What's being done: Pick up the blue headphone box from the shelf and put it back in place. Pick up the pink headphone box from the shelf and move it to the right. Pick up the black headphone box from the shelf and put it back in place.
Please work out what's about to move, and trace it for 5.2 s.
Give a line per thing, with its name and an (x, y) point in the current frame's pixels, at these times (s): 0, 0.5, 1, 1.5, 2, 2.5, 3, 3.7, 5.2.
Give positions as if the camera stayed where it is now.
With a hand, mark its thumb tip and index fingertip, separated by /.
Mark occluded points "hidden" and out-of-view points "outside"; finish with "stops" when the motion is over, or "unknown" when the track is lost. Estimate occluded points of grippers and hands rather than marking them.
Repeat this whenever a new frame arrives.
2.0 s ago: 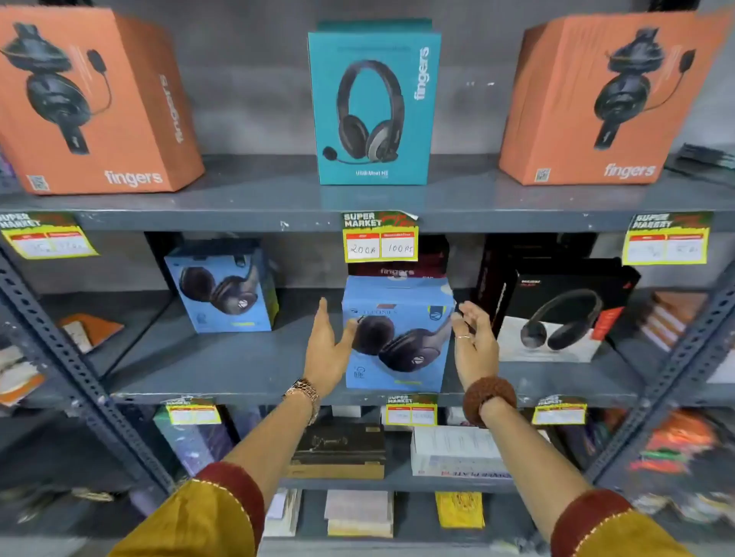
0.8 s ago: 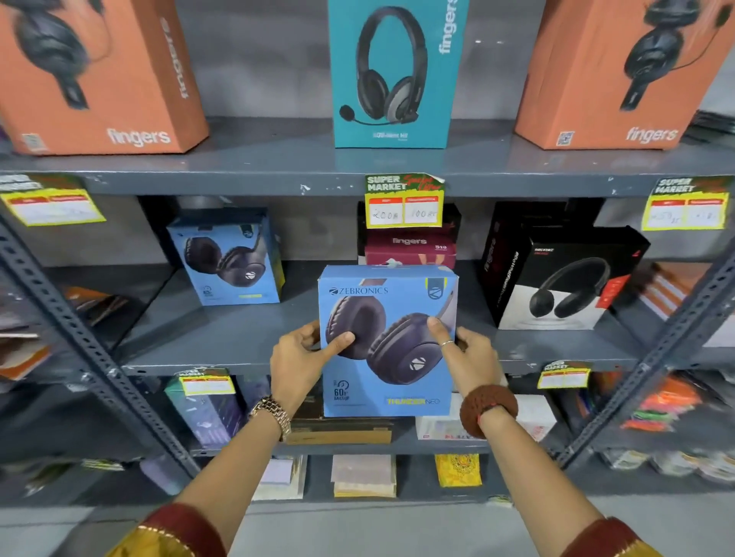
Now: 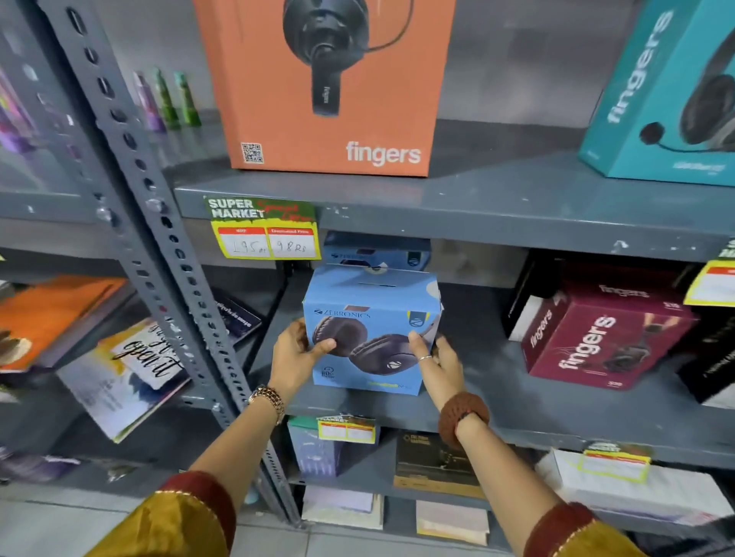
blue Zebronics headphone box: (371, 333) (369, 329) (356, 329) stops
pink Fingers headphone box: (606, 333) (606, 333) (606, 333) (606, 333) (645, 381) (599, 400) (495, 350) (486, 351) (486, 351)
black and white headphone box: (714, 370) (714, 370) (714, 370) (714, 370) (714, 370) (714, 370) (714, 370) (714, 370) outside
left hand: (332, 344)/(321, 324) (335, 348)/(307, 333) (473, 391)/(466, 382) (581, 331)/(542, 322) (593, 372)/(577, 348) (527, 395)/(515, 366) (456, 386)/(456, 368) (562, 443)/(554, 415) outside
right hand: (411, 333)/(416, 331) (435, 344)/(445, 334) (640, 392)/(637, 382) (689, 342)/(682, 329) (715, 377)/(696, 364) (661, 392)/(662, 377) (532, 365)/(538, 342) (706, 441)/(692, 410) outside

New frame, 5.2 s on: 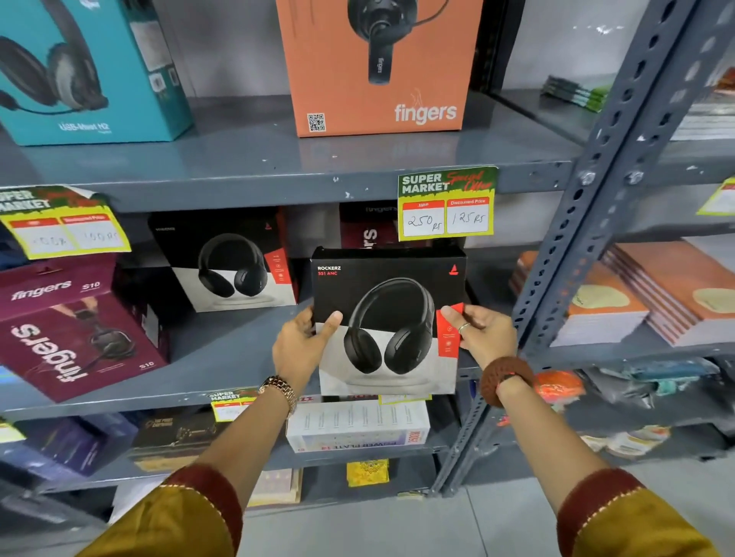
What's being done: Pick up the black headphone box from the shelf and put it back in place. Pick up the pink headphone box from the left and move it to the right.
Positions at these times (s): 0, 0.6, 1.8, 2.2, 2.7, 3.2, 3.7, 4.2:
pink Fingers headphone box: (75, 331) (75, 331) (75, 331) (82, 327) (83, 355) (262, 403) (388, 317) (390, 298)
black and white headphone box: (388, 324) (312, 345) (213, 302) stops
left hand: (337, 312)/(329, 312) (246, 358)/(237, 344) (56, 331)/(62, 301) outside outside (110, 474)/(151, 436) (326, 313)/(341, 298) (337, 282)/(348, 273)
right hand: (442, 306)/(446, 311) (366, 337)/(375, 338) (169, 301)/(185, 258) (91, 327)/(117, 290) (95, 369)/(112, 323) (331, 442)/(324, 383) (456, 338)/(458, 297) (449, 311)/(449, 275)

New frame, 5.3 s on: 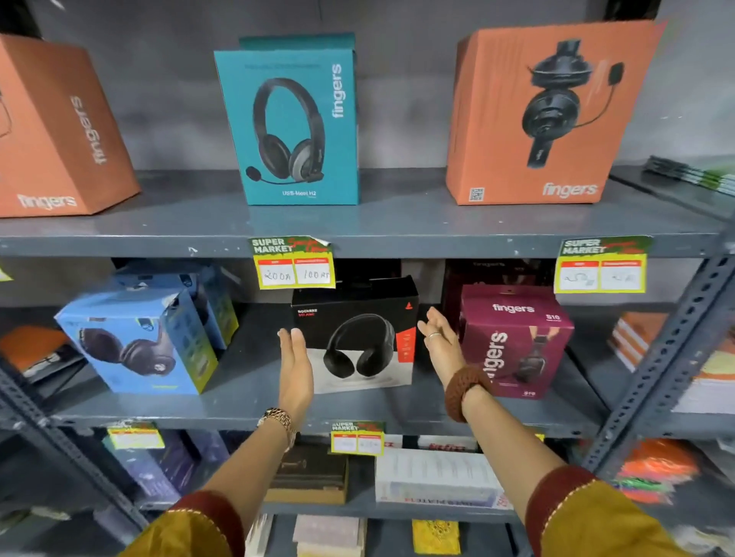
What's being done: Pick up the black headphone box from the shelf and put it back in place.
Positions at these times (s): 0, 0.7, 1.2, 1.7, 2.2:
blue Zebronics headphone box: (136, 343) (136, 343) (136, 343) (136, 343) (176, 344)
black and white headphone box: (355, 338) (337, 338) (342, 339) (349, 339) (349, 339)
left hand: (295, 331)/(286, 327) (266, 313)/(281, 312) (262, 318)/(277, 317) (119, 368)/(132, 375) (19, 325)/(67, 318)
right hand: (419, 327)/(426, 311) (391, 328)/(397, 314) (394, 337)/(402, 318) (294, 372)/(291, 353) (156, 348)/(175, 325)

